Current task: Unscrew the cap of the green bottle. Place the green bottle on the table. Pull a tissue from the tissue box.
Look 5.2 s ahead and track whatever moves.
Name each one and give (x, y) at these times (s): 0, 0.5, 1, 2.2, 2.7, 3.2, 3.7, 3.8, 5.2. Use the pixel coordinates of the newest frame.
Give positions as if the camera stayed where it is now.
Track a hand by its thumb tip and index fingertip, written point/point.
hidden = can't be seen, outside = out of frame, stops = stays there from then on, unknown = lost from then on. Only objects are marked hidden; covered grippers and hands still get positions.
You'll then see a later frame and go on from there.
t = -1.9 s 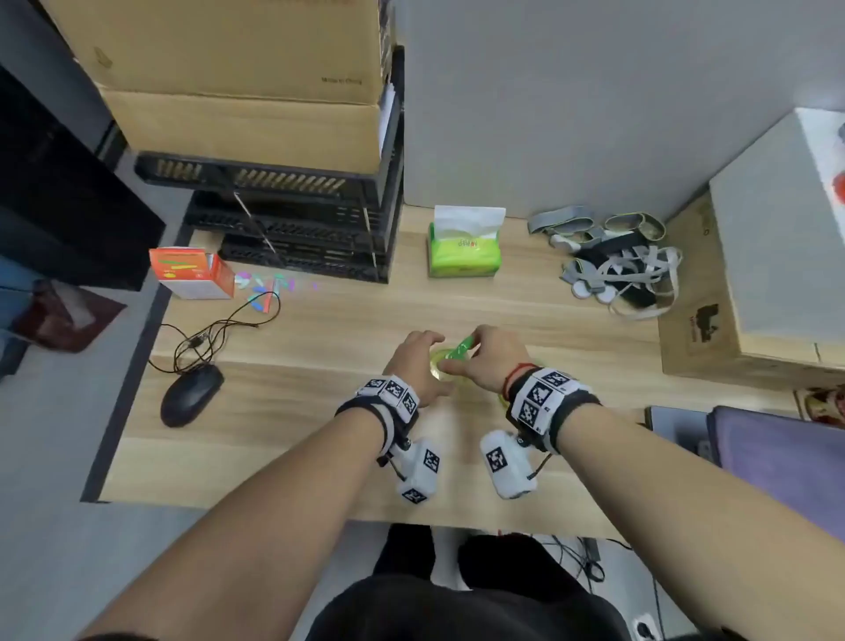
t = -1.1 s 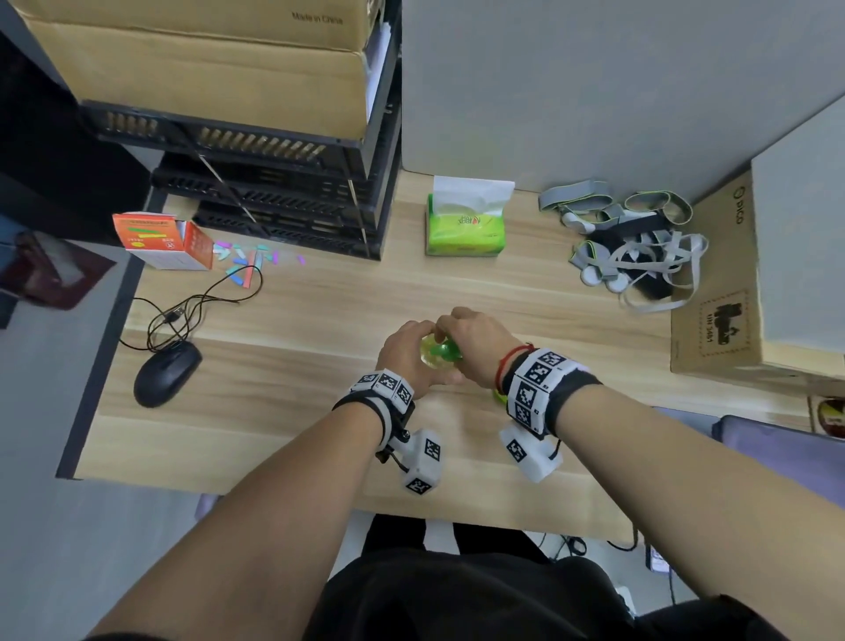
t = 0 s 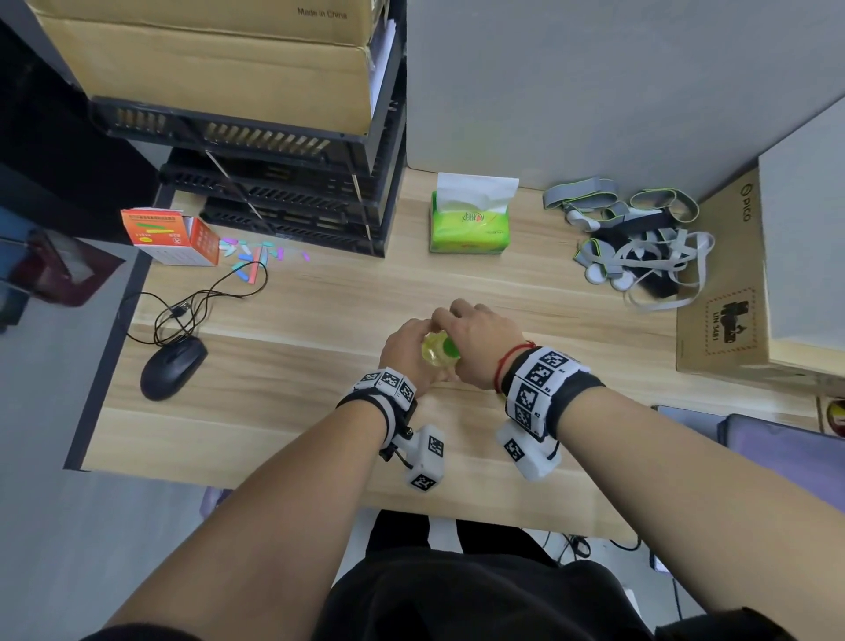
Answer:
green spray nozzle cap: (452, 348) (479, 322) (575, 304) (544, 369) (539, 370) (535, 370) (554, 378) stops
round green bottle: (520, 385) (520, 385) (520, 385) (547, 374) (541, 374) (537, 374) (546, 369) stops
clear yellowish bottle: (436, 349) (445, 349) (460, 350) stops
left hand: (455, 376)/(443, 334) (464, 375)/(449, 329) (482, 377)/(456, 314) (551, 401)/(531, 353) (540, 400)/(529, 355) (533, 396)/(533, 356) (504, 316)/(503, 274) (481, 264)/(469, 246) (457, 225)/(453, 238)
right hand: (451, 362)/(442, 328) (469, 341)/(467, 318) (555, 328)/(554, 304) (536, 378)/(552, 353) (547, 373)/(550, 356) (538, 380)/(544, 363) (546, 261)/(555, 235) (532, 218)/(535, 192) (485, 216)/(485, 212)

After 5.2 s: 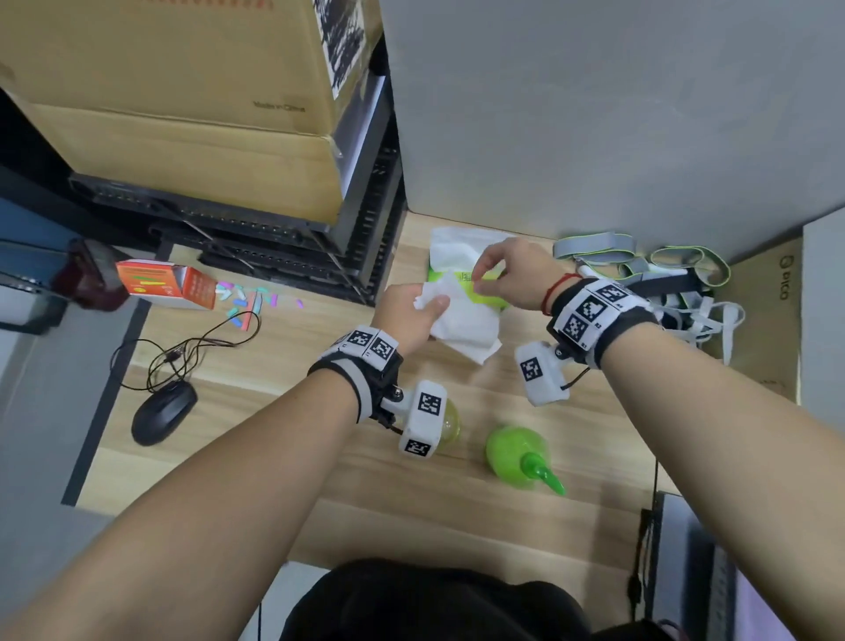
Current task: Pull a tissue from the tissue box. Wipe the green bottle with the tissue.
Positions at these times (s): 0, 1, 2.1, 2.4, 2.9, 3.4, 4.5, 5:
green spray nozzle cap: (540, 472) (540, 472) (555, 436) (556, 421) stops
white tissue: (462, 317) (495, 285) (505, 436) (530, 427) (526, 426) (526, 430) (530, 430) (542, 436)
left hand: (443, 299)/(436, 316) (497, 291)/(504, 318) (487, 467)/(502, 424) (516, 461)/(525, 430) (522, 454)/(520, 422) (515, 458)/(516, 425) (517, 458)/(518, 428) (528, 469)/(539, 434)
right hand: (474, 289)/(475, 283) (483, 359)/(489, 345) (556, 418)/(574, 439) (562, 414)/(574, 428) (554, 411)/(574, 419) (550, 413)/(575, 418) (558, 415)/(583, 422) (559, 413)/(580, 420)

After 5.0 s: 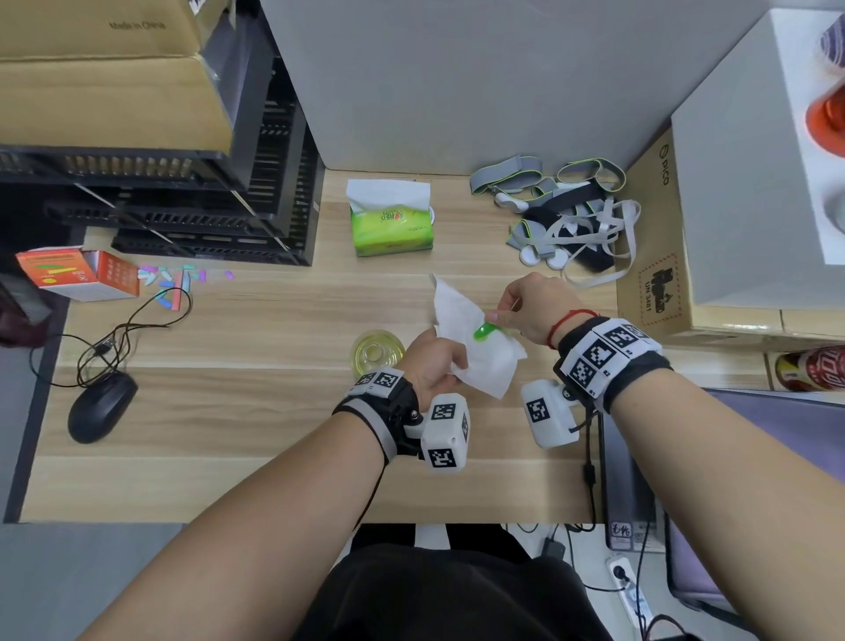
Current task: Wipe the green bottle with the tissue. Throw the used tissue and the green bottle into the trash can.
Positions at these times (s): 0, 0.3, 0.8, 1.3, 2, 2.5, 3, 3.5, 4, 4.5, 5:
green spray nozzle cap: (485, 330) (485, 331) (495, 329) (485, 330) (490, 332) (500, 333) (489, 339) (492, 329) (492, 325) (491, 328) (504, 319)
round green bottle: (456, 366) (456, 366) (456, 366) (480, 341) (491, 348) (503, 345) (493, 345) (490, 337) (492, 332) (476, 347) (450, 364)
clear yellowish bottle: (376, 354) (376, 354) (376, 354) (376, 354) (376, 354) (376, 354) (376, 354) (376, 354) (376, 354) (376, 354) (347, 378)
white tissue: (474, 340) (473, 343) (481, 356) (458, 366) (468, 349) (484, 364) (467, 370) (464, 343) (486, 348) (434, 369) (285, 370)
left hand: (464, 368)/(473, 342) (440, 293)/(474, 323) (484, 338)/(477, 345) (461, 350)/(463, 350) (452, 327)/(467, 338) (502, 330)/(478, 332) (485, 348)/(473, 339) (457, 334)/(470, 320) (496, 337)/(474, 361) (440, 356)/(437, 349) (276, 381)/(286, 359)
right hand: (485, 315)/(506, 318) (485, 314)/(507, 318) (484, 317)/(507, 320) (483, 311)/(508, 321) (494, 317)/(489, 324) (497, 363)/(477, 320) (482, 353)/(468, 323) (487, 350)/(479, 317) (495, 347)/(479, 315) (491, 361)/(479, 314) (367, 393)/(353, 340)

